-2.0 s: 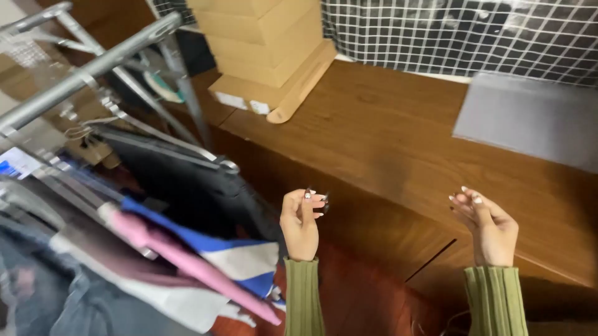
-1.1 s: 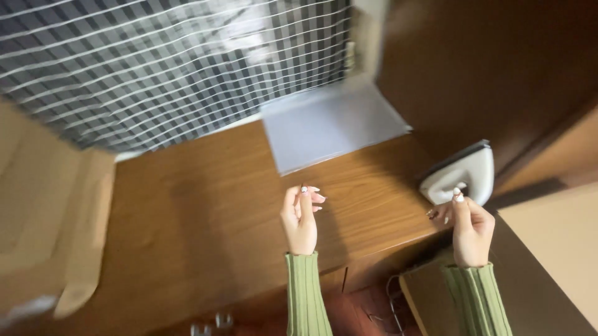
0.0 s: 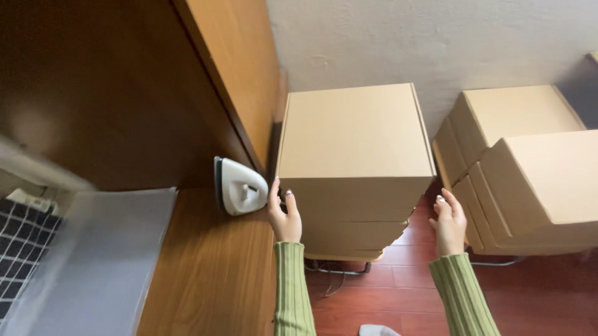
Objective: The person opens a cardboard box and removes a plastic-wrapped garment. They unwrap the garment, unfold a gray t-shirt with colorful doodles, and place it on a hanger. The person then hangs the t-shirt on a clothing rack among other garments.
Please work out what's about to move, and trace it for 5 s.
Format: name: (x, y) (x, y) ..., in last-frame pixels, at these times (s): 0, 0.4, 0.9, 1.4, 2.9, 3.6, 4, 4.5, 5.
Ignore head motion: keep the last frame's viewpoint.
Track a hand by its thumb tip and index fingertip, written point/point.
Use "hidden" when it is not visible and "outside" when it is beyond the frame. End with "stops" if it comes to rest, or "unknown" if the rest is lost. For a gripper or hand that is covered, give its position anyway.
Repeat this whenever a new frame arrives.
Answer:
brown cardboard mailer box: (355, 142) (354, 140) (354, 136) (355, 123) (387, 177) (346, 306) outside outside outside
left hand: (288, 193)/(276, 177) (294, 182)/(275, 170) (289, 176)/(276, 181) (294, 152)/(275, 168) (317, 280)/(291, 289) outside outside outside outside
right hand: (440, 201)/(443, 192) (424, 178)/(440, 180) (412, 157)/(423, 172) (422, 143)/(438, 165) (510, 210)/(480, 195) (461, 252)/(433, 234) (353, 324)/(329, 299) outside outside

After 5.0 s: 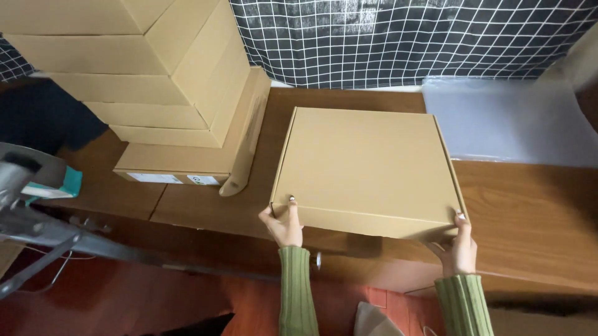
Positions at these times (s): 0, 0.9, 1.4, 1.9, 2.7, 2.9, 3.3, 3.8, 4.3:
brown cardboard mailer box: (367, 170) (364, 130) (365, 105) (366, 92) (367, 99) (367, 106) (362, 127) (360, 133) (361, 134)
left hand: (292, 200)/(277, 208) (307, 156)/(293, 169) (298, 128)/(279, 126) (302, 114)/(275, 95) (289, 107)/(263, 84) (289, 116)/(286, 101) (282, 143)/(291, 147) (296, 148)/(284, 163) (291, 128)/(279, 147)
right hand: (459, 217)/(450, 213) (446, 144)/(440, 153) (457, 96)/(452, 116) (445, 96)/(455, 83) (469, 85)/(469, 68) (478, 96)/(460, 91) (469, 134)/(440, 140) (442, 143)/(438, 155) (445, 118)/(438, 136)

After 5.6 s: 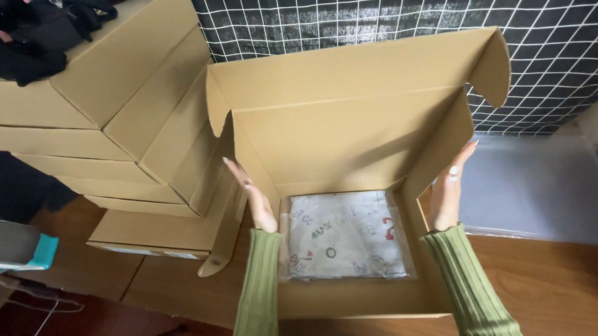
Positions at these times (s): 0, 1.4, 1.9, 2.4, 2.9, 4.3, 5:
brown cardboard mailer box: (348, 194) (327, 180) stops
plastic-wrapped gray doodle t-shirt: (342, 235) (342, 235) (342, 235) (322, 223) (321, 222) (441, 238) (538, 310)
left hand: (241, 182)/(221, 160) (263, 175)/(248, 168) (279, 234)/(268, 224) (276, 232)/(265, 224) (279, 231)/(267, 224) (351, 209)/(352, 197) (445, 278)/(443, 266)
right hand: (448, 158)/(474, 135) (385, 173)/(400, 163) (370, 226)/(384, 215) (375, 217)/(385, 211) (371, 223)/(374, 209) (528, 242)/(524, 229) outside

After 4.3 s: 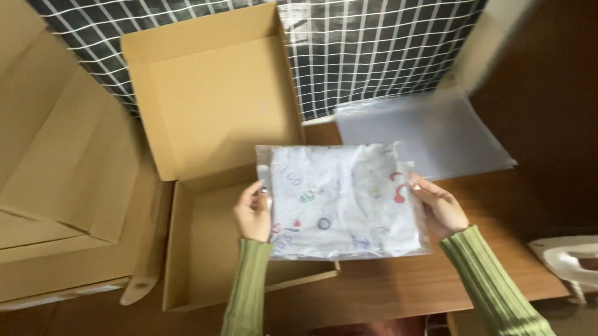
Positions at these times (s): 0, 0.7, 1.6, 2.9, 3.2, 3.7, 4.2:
brown cardboard mailer box: (238, 177) (238, 177) (238, 177) (250, 172) (262, 166) (251, 162) (250, 180)
plastic-wrapped gray doodle t-shirt: (338, 202) (431, 239) (436, 237) stops
left hand: (263, 194)/(261, 183) (366, 235)/(363, 224) (248, 197)/(241, 179) (202, 195)/(167, 177) (219, 197)/(180, 179) (193, 183)/(172, 166) (120, 190)/(56, 166)
right hand: (409, 187)/(407, 176) (494, 223)/(495, 218) (409, 165)/(412, 148) (307, 152)/(310, 143) (309, 150)/(326, 142) (334, 97)/(354, 78) (351, 122)/(373, 95)

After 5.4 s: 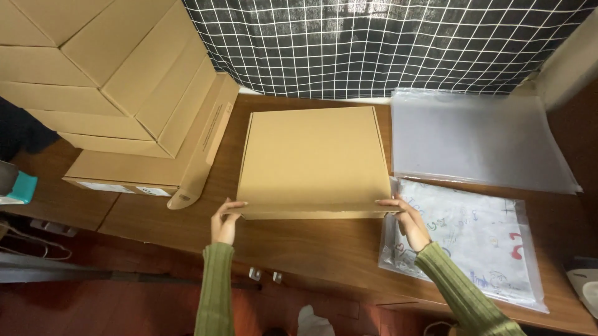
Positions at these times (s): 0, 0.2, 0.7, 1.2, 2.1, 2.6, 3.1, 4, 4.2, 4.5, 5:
brown cardboard mailer box: (315, 162) (315, 163) (322, 150) (320, 124) (310, 89) (314, 89) (317, 106) (325, 140) (351, 128) (370, 129) (411, 172)
left hand: (242, 213)/(245, 205) (243, 217)/(247, 207) (230, 171)/(225, 145) (213, 120)/(211, 97) (202, 70)/(215, 57) (199, 82)/(224, 74) (232, 125)/(213, 102) (247, 186)/(243, 188) (253, 184)/(254, 182) (263, 204)/(263, 196) (264, 232)/(264, 213)
right hand: (399, 214)/(382, 199) (399, 214)/(384, 196) (433, 162)/(419, 133) (437, 113)/(434, 85) (431, 53)/(418, 46) (426, 73)/(417, 62) (411, 107)/(415, 95) (407, 179)/(404, 182) (439, 194)/(432, 189) (472, 209)/(457, 199) (518, 269)/(497, 250)

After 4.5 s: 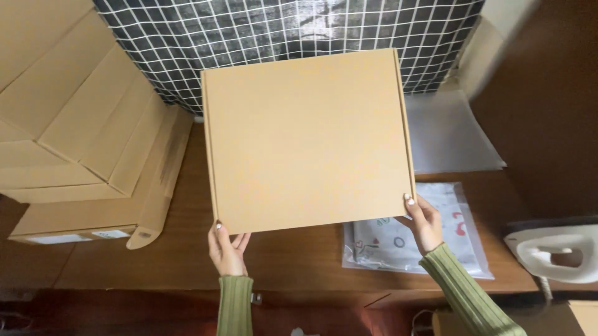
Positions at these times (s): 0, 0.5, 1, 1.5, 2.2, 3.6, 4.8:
brown cardboard mailer box: (308, 140) (347, 173) (443, 259) outside hidden outside outside
left hand: (219, 227)/(220, 218) (223, 253)/(222, 235) (258, 301)/(269, 279) outside outside outside outside
right hand: (409, 198)/(398, 191) (452, 245)/(437, 231) outside unknown

